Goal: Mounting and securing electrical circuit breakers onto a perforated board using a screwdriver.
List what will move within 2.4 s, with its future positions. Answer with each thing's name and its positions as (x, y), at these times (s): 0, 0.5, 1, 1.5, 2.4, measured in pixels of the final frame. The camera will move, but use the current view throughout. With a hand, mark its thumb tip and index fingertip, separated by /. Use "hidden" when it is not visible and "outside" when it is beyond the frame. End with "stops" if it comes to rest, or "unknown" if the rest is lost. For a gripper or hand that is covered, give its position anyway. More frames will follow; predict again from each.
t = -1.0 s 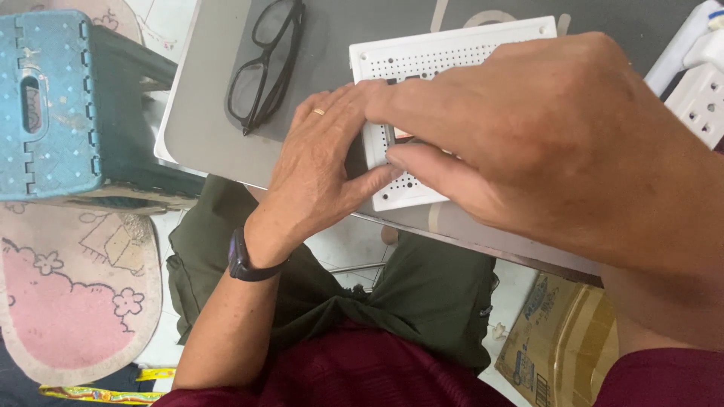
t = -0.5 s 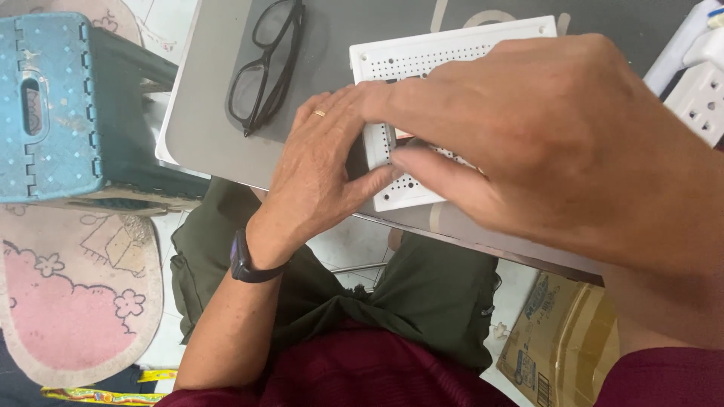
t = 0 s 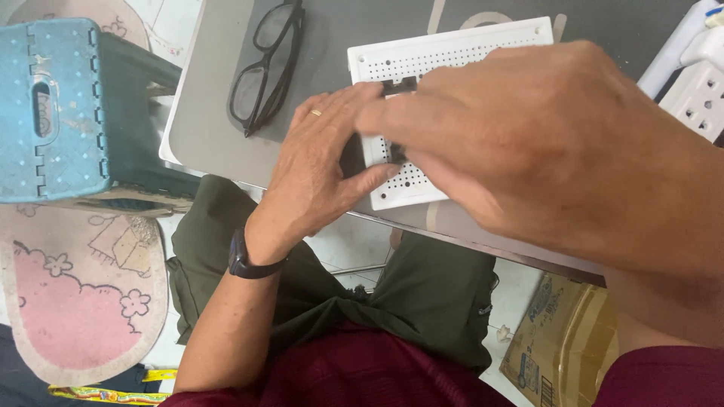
left hand: (400, 169)/(381, 91) (405, 168)/(386, 95) (395, 161)/(385, 108) (401, 170)/(384, 99) (222, 216)/(234, 202)
right hand: (419, 118)/(401, 131) (419, 118)/(427, 145) (380, 136)/(373, 111) (402, 123)/(353, 117) (425, 138)/(384, 113)

